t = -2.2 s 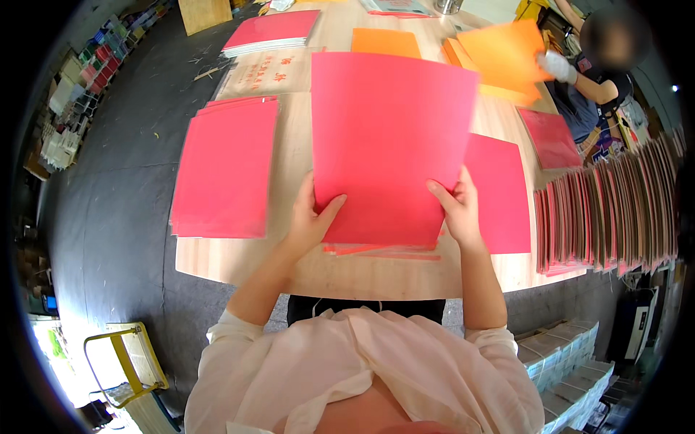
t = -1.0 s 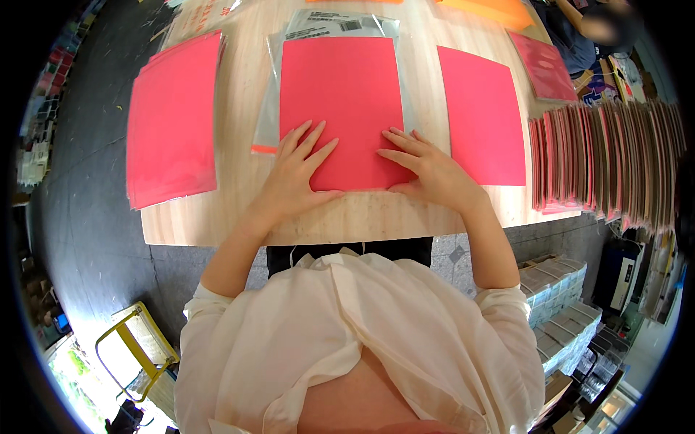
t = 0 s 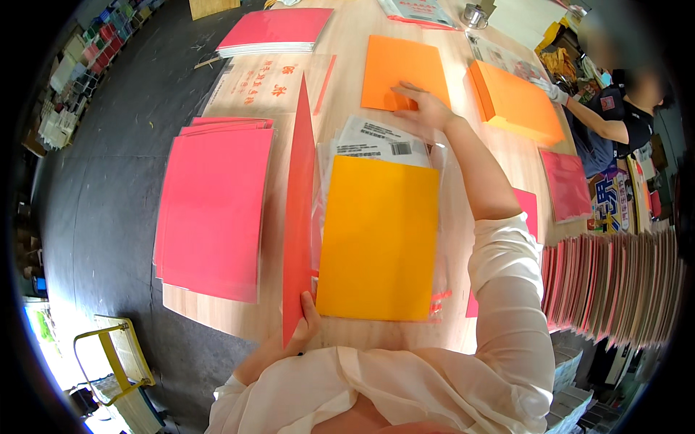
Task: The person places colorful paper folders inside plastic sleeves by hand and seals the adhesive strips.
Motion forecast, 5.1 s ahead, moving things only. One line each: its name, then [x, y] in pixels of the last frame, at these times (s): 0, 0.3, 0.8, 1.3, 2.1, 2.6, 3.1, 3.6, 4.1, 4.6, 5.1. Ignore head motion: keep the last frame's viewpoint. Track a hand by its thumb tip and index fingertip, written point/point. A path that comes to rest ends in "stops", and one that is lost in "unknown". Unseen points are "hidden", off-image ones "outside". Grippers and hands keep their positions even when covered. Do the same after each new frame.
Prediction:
red paper folder with yellow inside: [364, 233] [364, 236] [360, 261] [366, 238] [372, 237] [418, 210] [421, 236] [424, 259] [382, 202] [464, 243] [459, 294]
orange paper sheet: [404, 74] [403, 74] [391, 177] [433, 274] [433, 265] [509, 309] hidden hidden hidden hidden hidden
clear printed plastic sleeve: [382, 146] [382, 146] [382, 146] [382, 146] [382, 146] [382, 146] [382, 146] [382, 146] [382, 146] [357, 222] [365, 194]
left hand: [308, 296]/[304, 273] [308, 298]/[301, 277] [305, 288]/[293, 263] [337, 298]/[360, 274] [361, 316]/[369, 279] [354, 246]/[302, 200] [368, 273]/[343, 241] [367, 277]/[340, 256] [333, 216]/[337, 199] [365, 233]/[373, 213] [366, 229]/[370, 200]
right hand: [396, 113]/[391, 89] [398, 112]/[394, 93] [408, 217]/[399, 201] [410, 314]/[409, 311] [408, 253]/[418, 234] [447, 272]/[472, 249] [446, 274]/[482, 245] [448, 273]/[468, 261] [466, 275]/[477, 240] [486, 297]/[498, 282] [497, 338]/[501, 325]

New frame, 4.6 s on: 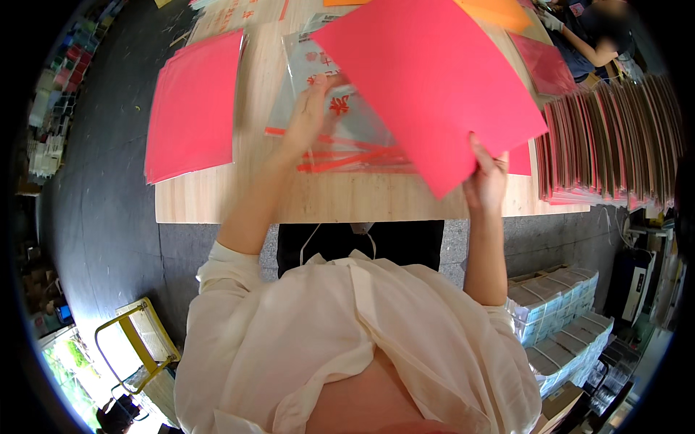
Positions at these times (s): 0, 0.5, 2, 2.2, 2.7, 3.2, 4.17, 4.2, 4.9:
red paper folder with yellow inside: [434, 81] [452, 159] [434, 177] [433, 176] [430, 173] [425, 170] [412, 137] [413, 137] [416, 146]
clear printed plastic sleeve: [337, 103] [345, 85] [343, 83] [341, 83] [337, 83] [338, 81] [340, 84] [340, 83] [346, 99]
left hand: [333, 81]/[342, 71] [342, 99]/[343, 74] [356, 106]/[366, 96] [359, 104]/[370, 97] [362, 103]/[373, 94] [355, 96]/[366, 81] [386, 122]/[394, 88] [386, 119]/[393, 86] [433, 116]/[436, 80]
right hand: [474, 137]/[483, 123] [504, 207]/[506, 192] [483, 222]/[486, 208] unknown

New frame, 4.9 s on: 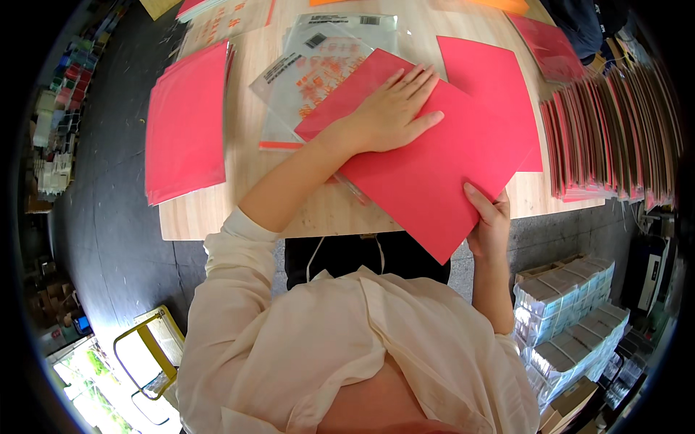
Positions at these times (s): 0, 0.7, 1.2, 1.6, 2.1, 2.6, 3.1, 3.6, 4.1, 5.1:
red paper folder with yellow inside: [418, 150] [398, 96] outside [294, 2] [329, 111] [325, 127] [328, 135] [328, 139] [326, 140] [342, 135]
clear printed plastic sleeve: [342, 103] [346, 95] outside [296, 8] [329, 118] [327, 135] [328, 139] [328, 142] [326, 144] [343, 141]
red adhesive backing strip: hidden hidden outside [310, 57] [341, 196] [333, 202] [298, 201] [296, 202] [294, 204] [530, 219]
clear printed plastic sleeve: [337, 49] [430, 132] stops
left hand: [435, 115]/[435, 75] [317, 96]/[318, 75] [234, 0]/outside [235, 6]/outside [275, 199]/[266, 183] [284, 205]/[272, 190] [291, 207]/[283, 193] [290, 210]/[280, 185] [285, 207]/[271, 180] [280, 209]/[282, 203]
right hand: [469, 185]/[472, 168] [502, 102]/[473, 81] outside outside [405, 160]/[399, 156] [412, 163]/[387, 155] [305, 204]/[298, 193] [303, 204]/[299, 198] [300, 209]/[299, 202] [598, 240]/[598, 244]

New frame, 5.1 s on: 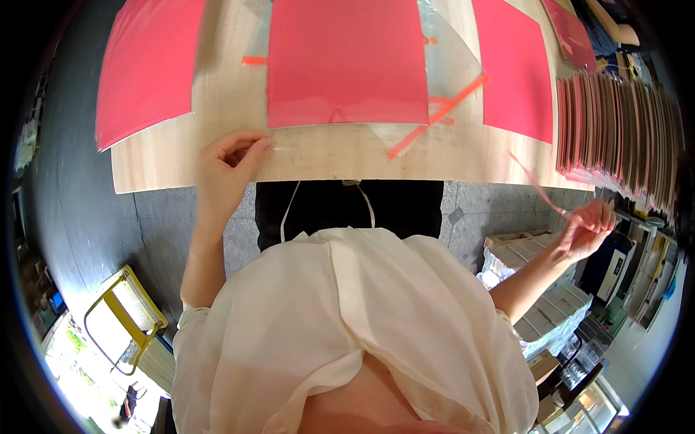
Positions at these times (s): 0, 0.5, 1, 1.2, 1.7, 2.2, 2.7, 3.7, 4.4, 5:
red paper folder with yellow inside: [347, 60] [344, 53] [346, 53] [347, 54] [348, 49] [346, 39] [360, 21] [164, 53] [154, 46] [154, 46]
clear printed plastic sleeve: [347, 67] [344, 61] [346, 56] [347, 56] [348, 49] [346, 39] [360, 21] [164, 53] [154, 46] [154, 46]
clear printed plastic sleeve: [447, 81] [447, 81] [447, 81] [447, 81] [447, 81] [447, 81] [447, 81] [365, 38] [369, 35] outside
left hand: [259, 145]/[262, 138] [255, 140]/[254, 136] [257, 132]/[254, 129] [259, 126]/[253, 127] [273, 120]/[277, 88] [339, 153]/[351, 100] [303, 106]/[291, 50] [112, 117]/[107, 98] [367, 57]/[362, 23] [475, 104]/[473, 77]
right hand: [604, 227]/[602, 230] [466, 181]/[470, 165] [431, 129]/[436, 122] [432, 122]/[435, 119] [423, 114]/[430, 93] [446, 109]/[453, 80] [431, 66]/[427, 41] [401, 93]/[385, 59] [490, 75]/[512, 52] [491, 83]/[515, 44]

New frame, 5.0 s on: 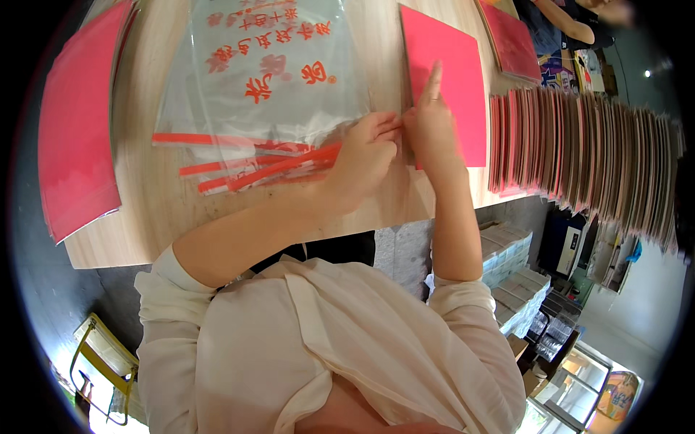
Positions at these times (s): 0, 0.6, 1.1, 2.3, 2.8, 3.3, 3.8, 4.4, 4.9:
red paper folder with yellow inside: [447, 87] [461, 90] [390, 81] [274, 74] [272, 87] [269, 80] [205, 69] [257, 76] [266, 75]
orange paper sheet: outside outside outside outside outside outside hidden [284, 193] [176, 22]
left hand: [391, 148]/[392, 113] [458, 160]/[447, 113] [356, 153]/[365, 96] [283, 176]/[281, 129] [287, 203]/[279, 155] [267, 198]/[275, 166] [138, 163]/[127, 142] [237, 174]/[263, 146] [264, 183]/[278, 155]
right hand: [414, 113]/[442, 67] [452, 113]/[486, 70] [458, 82]/[468, 75] outside outside outside outside [314, 161]/[311, 150] [356, 74]/[354, 62]

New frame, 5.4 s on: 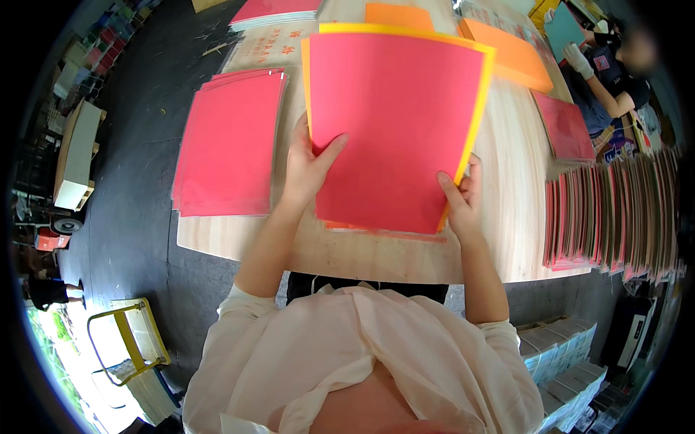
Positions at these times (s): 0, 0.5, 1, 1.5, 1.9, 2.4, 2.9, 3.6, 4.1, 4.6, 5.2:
red paper folder with yellow inside: [391, 128] [411, 125] [418, 119] [398, 82] [461, 132] [487, 210] [449, 250] [367, 296] [366, 285] [367, 280] [370, 274]
clear printed plastic sleeve: [387, 84] [387, 84] [387, 84] [387, 84] [387, 84] [354, 140] [315, 147] [305, 149] [301, 147] stops
left hand: [342, 138]/[323, 110] [369, 162]/[345, 124] [372, 163]/[373, 141] [375, 143]/[376, 129] [394, 141]/[402, 134] [343, 145]/[339, 115] [314, 201]/[326, 179] [294, 201]/[305, 189] [296, 200]/[307, 190] [302, 201]/[311, 189] [304, 198]/[313, 188]
right hand: [441, 172]/[453, 150] [445, 171]/[464, 146] [446, 169]/[461, 151] [464, 172]/[475, 147] [488, 190]/[499, 173] [515, 271]/[521, 255] [486, 309]/[490, 291] [432, 326]/[433, 309] [420, 331]/[424, 313] [408, 330]/[415, 313] [408, 328]/[413, 316]

